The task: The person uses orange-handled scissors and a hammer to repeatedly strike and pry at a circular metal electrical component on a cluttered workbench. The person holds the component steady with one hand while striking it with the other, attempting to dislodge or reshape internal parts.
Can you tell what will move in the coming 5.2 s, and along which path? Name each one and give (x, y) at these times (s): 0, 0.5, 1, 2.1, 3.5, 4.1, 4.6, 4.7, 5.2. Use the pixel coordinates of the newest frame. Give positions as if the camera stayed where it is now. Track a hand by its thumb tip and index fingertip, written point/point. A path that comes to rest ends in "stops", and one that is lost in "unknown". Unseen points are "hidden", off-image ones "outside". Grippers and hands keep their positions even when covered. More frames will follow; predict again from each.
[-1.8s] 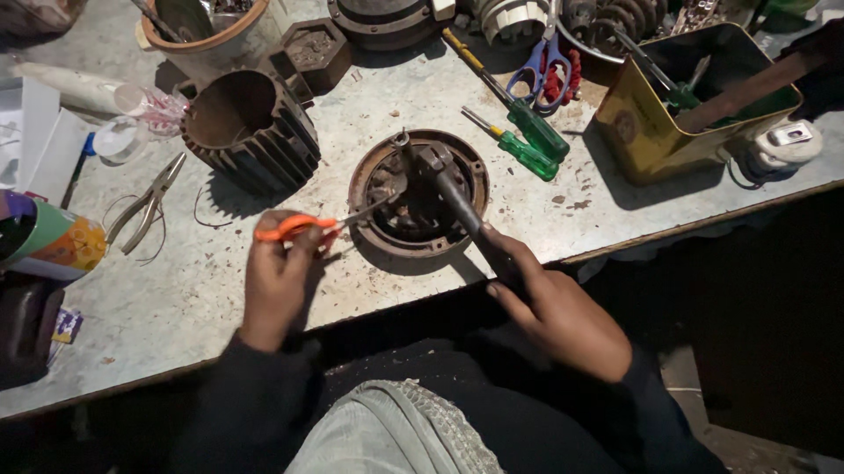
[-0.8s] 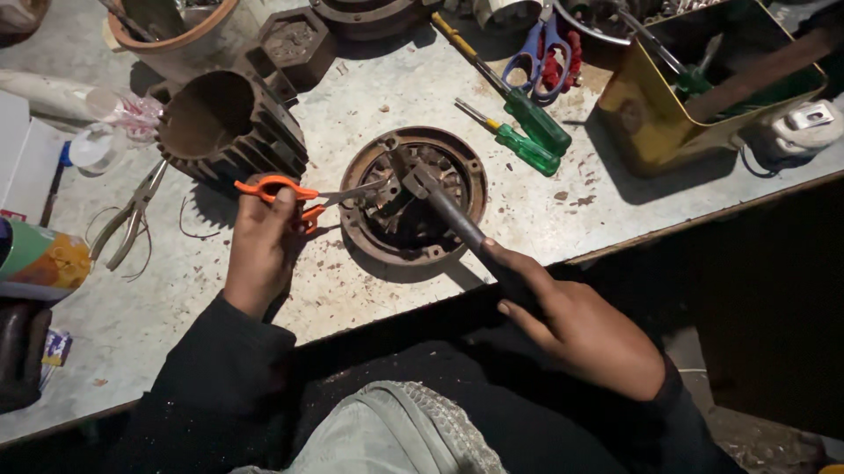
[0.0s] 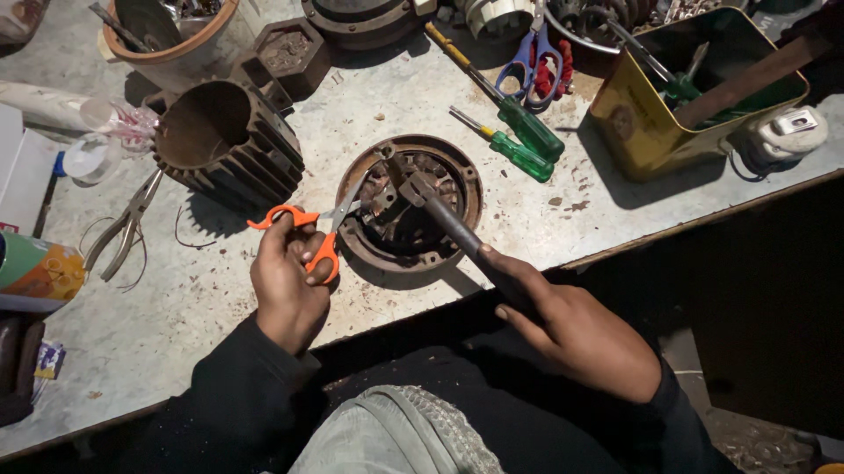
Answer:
orange-handled scissors: (322, 228) (321, 218) (315, 204) (320, 205) (325, 208) (333, 207) (339, 202) (337, 202) (342, 197)
claw hammer: (470, 242) (468, 238) (472, 239) (478, 239) (527, 231) (496, 221) (451, 216) (434, 238) (430, 239)
left hand: (283, 216)/(300, 225) (291, 208)/(294, 204) (289, 193)/(305, 193) (289, 166)/(307, 193) (299, 179)/(323, 168) (310, 184)/(325, 163) (317, 180)/(331, 161) (316, 180)/(331, 161) (319, 178)/(337, 163)
right hand: (497, 317)/(490, 246) (501, 315)/(488, 238) (499, 317)/(494, 240) (508, 314)/(495, 240) (541, 309)/(555, 249) (517, 333)/(529, 248) (484, 315)/(468, 234) (465, 313)/(449, 238) (465, 309)/(440, 248)

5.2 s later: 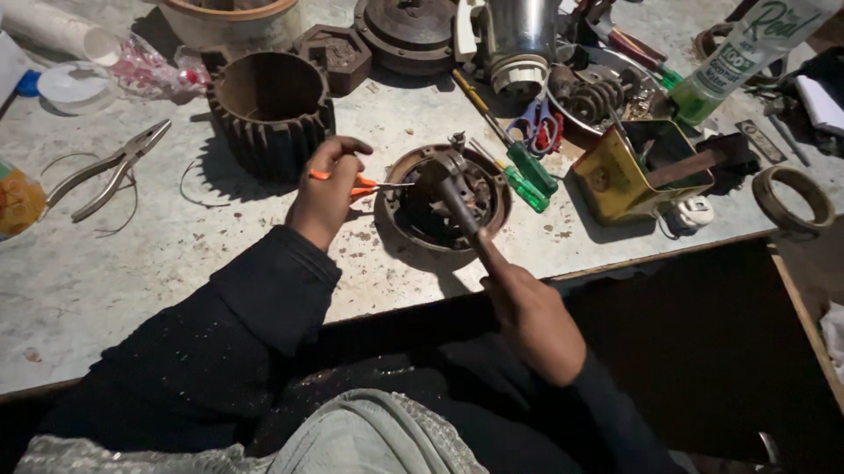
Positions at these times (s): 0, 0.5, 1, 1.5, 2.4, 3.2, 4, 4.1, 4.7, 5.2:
orange-handled scissors: (365, 184) (365, 186) (364, 188) (369, 190) (369, 188) (376, 191) (380, 193) (379, 197) (371, 207) (379, 225)
claw hammer: (468, 226) (466, 225) (466, 227) (474, 226) (478, 227) (539, 204) (496, 261) (509, 268) (529, 266) (545, 256)
left hand: (352, 162)/(369, 154) (354, 162)/(372, 156) (353, 163)/(371, 153) (355, 167)/(373, 157) (359, 166)/(369, 158) (374, 160)/(376, 162) (382, 169)/(382, 176) (384, 167)/(381, 180) (365, 168)/(371, 199) (378, 194)/(380, 217)
right hand: (482, 288)/(480, 233) (483, 291)/(483, 230) (487, 294)/(484, 236) (500, 299)/(498, 237) (493, 291)/(491, 236) (524, 286)/(542, 225) (524, 346)/(515, 267) (548, 348)/(534, 278) (569, 346)/(554, 272) (584, 331)/(572, 261)

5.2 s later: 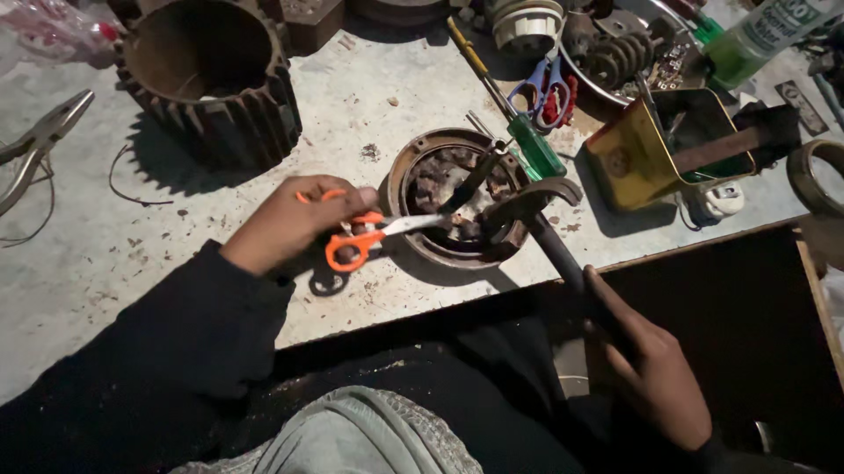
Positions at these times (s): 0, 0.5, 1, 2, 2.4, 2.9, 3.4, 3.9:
orange-handled scissors: (369, 230) (380, 238) (378, 239) (390, 222) (399, 220) (390, 215) (376, 212) (383, 209)
left hand: (367, 195)/(370, 219) (387, 249)/(385, 234) (378, 257)/(381, 226) (387, 238)/(385, 208) (377, 236)/(379, 215) (364, 229)/(376, 206) (336, 231)/(351, 202) (336, 226)/(350, 202)
right hand: (602, 348)/(594, 271) (599, 332)/(601, 271) (598, 335)/(596, 272) (598, 330)/(593, 260) (600, 352)/(599, 269) stops

